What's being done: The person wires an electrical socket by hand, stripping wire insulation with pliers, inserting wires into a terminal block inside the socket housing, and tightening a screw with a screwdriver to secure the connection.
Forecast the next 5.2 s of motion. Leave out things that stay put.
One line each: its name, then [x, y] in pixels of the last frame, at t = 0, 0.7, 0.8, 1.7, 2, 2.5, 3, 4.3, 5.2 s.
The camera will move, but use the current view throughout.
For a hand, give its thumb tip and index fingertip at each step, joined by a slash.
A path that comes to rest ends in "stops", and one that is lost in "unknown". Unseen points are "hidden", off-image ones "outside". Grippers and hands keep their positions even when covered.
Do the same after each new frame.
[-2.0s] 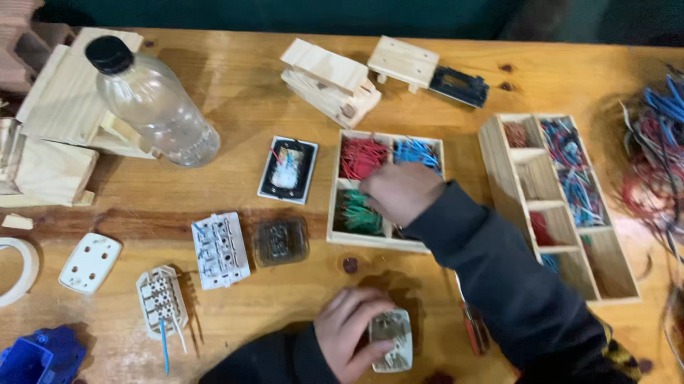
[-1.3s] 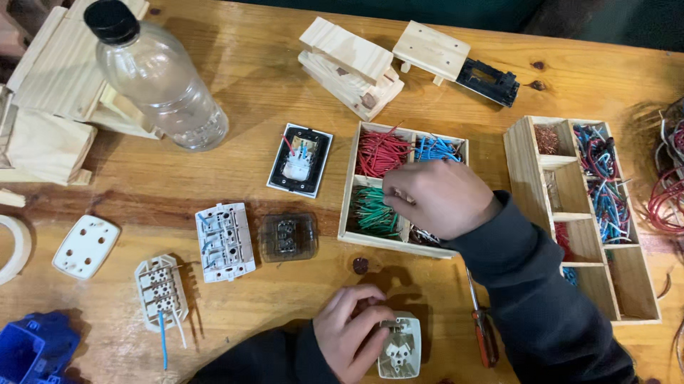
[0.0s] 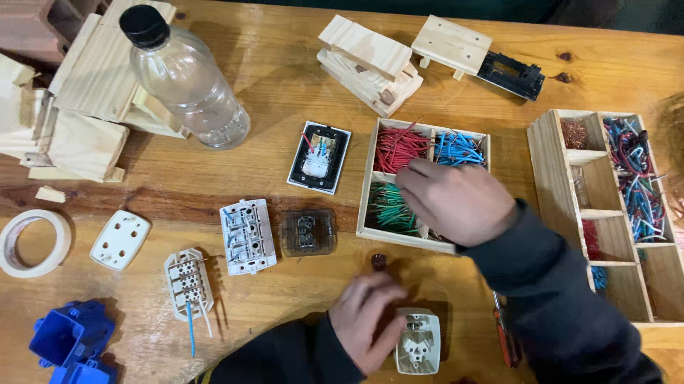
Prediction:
left hand: [403, 317]/[403, 292] [394, 315]/[396, 300] [395, 314]/[401, 303] [361, 273]/[383, 251] [360, 273]/[376, 268] [374, 276]/[379, 262] [371, 278]/[379, 262] [395, 256]/[385, 253] [380, 247]/[392, 225]
right hand: [401, 193]/[411, 189] [418, 317]/[401, 301] [405, 312]/[408, 297] [445, 261]/[442, 263] [427, 267]/[433, 263] [413, 241]/[409, 242] [414, 226]/[411, 232] [435, 263]/[421, 255] [418, 211]/[417, 209]

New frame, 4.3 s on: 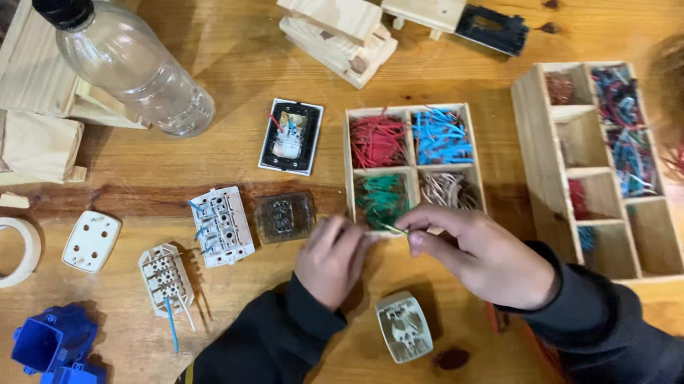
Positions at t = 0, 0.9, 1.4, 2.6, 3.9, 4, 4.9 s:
orange-handled cutting shears: [545, 347] [545, 347] [545, 347] [545, 347] [545, 347] [545, 347] outside
short green wire: hidden hidden hidden [346, 242] [374, 298] [375, 299] [366, 341]
left hand: [373, 234]/[363, 232] [358, 226]/[368, 203] [357, 237]/[359, 233] [346, 257]/[341, 233] [372, 308]/[374, 299] [371, 309]/[372, 299] [359, 348]/[371, 337]
right hand: [411, 239]/[397, 233] [394, 186]/[393, 184] [377, 201]/[379, 193] [352, 240]/[345, 243] [524, 354]/[587, 305] [529, 360]/[591, 302] outside/[543, 382]

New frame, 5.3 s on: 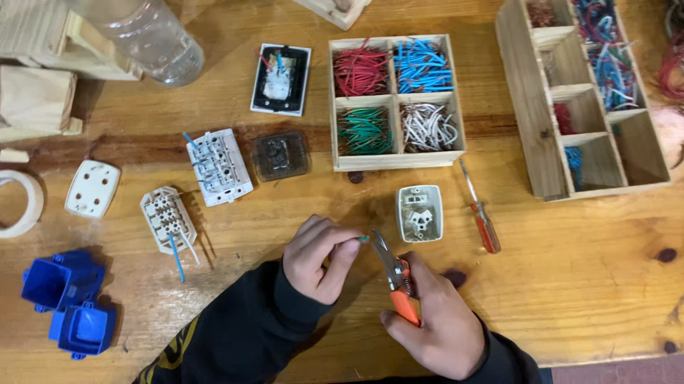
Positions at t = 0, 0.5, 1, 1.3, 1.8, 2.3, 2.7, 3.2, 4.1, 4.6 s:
short green wire: [362, 239] [373, 240] [378, 242] [380, 242] [381, 244] [381, 245] [382, 244] [383, 247] stops
left hand: [355, 243]/[361, 238] [368, 247]/[366, 246] [371, 248]/[366, 247] [375, 250]/[371, 246] [374, 253]/[366, 253] [374, 252]/[366, 252] [373, 251]/[369, 252] [371, 252]/[372, 264] [378, 254]/[387, 270] [377, 253]/[384, 272]
right hand: [385, 313]/[399, 289] [387, 310]/[384, 285] [391, 307]/[401, 290] [395, 307]/[388, 285] [393, 311]/[412, 297] [393, 316]/[408, 296] [392, 312]/[406, 298] [385, 314]/[398, 294] [393, 317]/[408, 305] [397, 317]/[412, 306]

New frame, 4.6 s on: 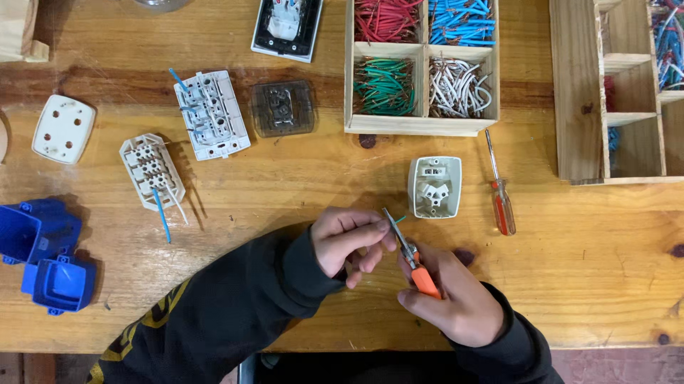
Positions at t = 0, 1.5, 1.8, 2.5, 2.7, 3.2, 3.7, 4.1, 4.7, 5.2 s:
orange-handled cutting shears: [414, 260] [414, 261] [426, 273] [549, 221] [556, 211] stops
short green wire: [398, 221] [398, 221] [398, 225] [400, 226] [405, 231] [406, 239] [405, 246] [407, 248] [404, 241] [410, 252]
left hand: [386, 227]/[392, 248] [388, 228]/[390, 246] [387, 231]/[393, 249] [388, 234]/[399, 240] [399, 242]/[400, 236] [399, 245]/[411, 241] [399, 250]/[404, 260] [401, 251]/[403, 265] [398, 247]/[400, 256] [402, 258]/[405, 265]
right hand: [401, 295]/[419, 286] [403, 293]/[417, 284] [409, 303]/[424, 288] [523, 230]/[580, 190] [536, 227]/[578, 195] [417, 234]/[427, 266] [422, 254]/[414, 255] [420, 254]/[408, 245] [420, 247]/[409, 238] [425, 253]/[426, 248]

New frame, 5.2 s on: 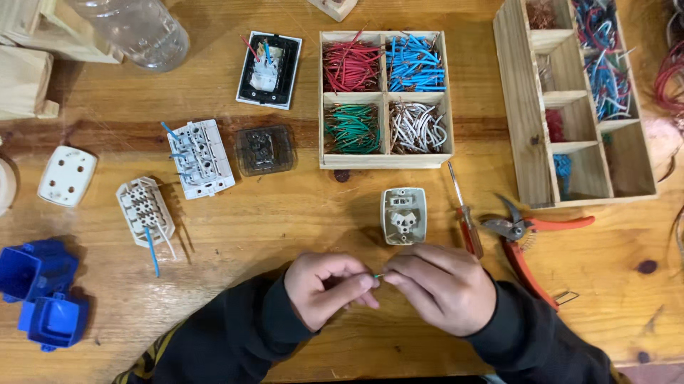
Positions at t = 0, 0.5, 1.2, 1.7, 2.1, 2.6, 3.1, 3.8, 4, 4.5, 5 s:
short green wire: [377, 276] [374, 266] hidden hidden hidden [408, 287] [432, 250] [418, 246] stops
left hand: [370, 282]/[376, 289] [367, 270]/[377, 280] [341, 259]/[347, 259] unknown
right hand: [388, 276]/[390, 271] [398, 262]/[398, 255] [666, 226]/[660, 217] [676, 139]/[677, 135] [572, 280]/[559, 250] [410, 300]/[412, 287] [442, 268]/[440, 260] [429, 255]/[421, 253] [429, 254]/[421, 254] [432, 254]/[425, 255] [437, 253]/[426, 253]

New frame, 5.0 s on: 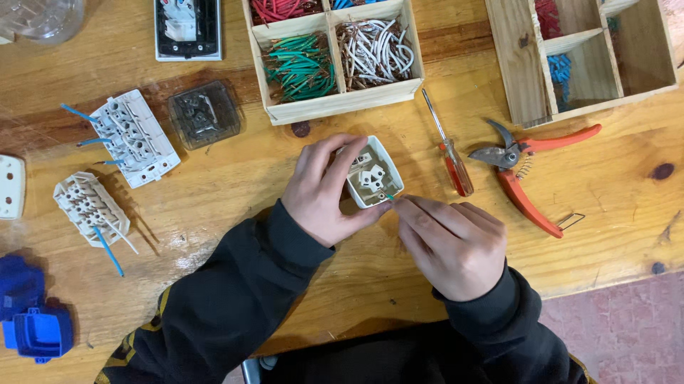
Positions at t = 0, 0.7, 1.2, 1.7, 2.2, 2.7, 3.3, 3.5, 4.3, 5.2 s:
short green wire: [389, 197] [390, 196] [383, 197] [376, 199] [375, 200] [375, 196] [380, 200] [381, 197] [382, 192] [387, 216]
left hand: [387, 201]/[366, 140] [388, 202]/[365, 141] [385, 203]/[363, 141] [381, 204]/[361, 135] [375, 205]/[360, 140] [369, 203]/[362, 136] [373, 204]/[357, 133] [375, 208]/[358, 133] [385, 206]/[358, 132] [386, 212]/[380, 214]
right hand: [407, 205]/[394, 208] [406, 209]/[397, 207] [399, 209]/[389, 209] [394, 203]/[383, 207] [382, 209]/[379, 209] [388, 204]/[380, 203] [393, 204]/[384, 206] [396, 200]/[383, 202] [398, 193]/[385, 198] [399, 206]/[390, 210]

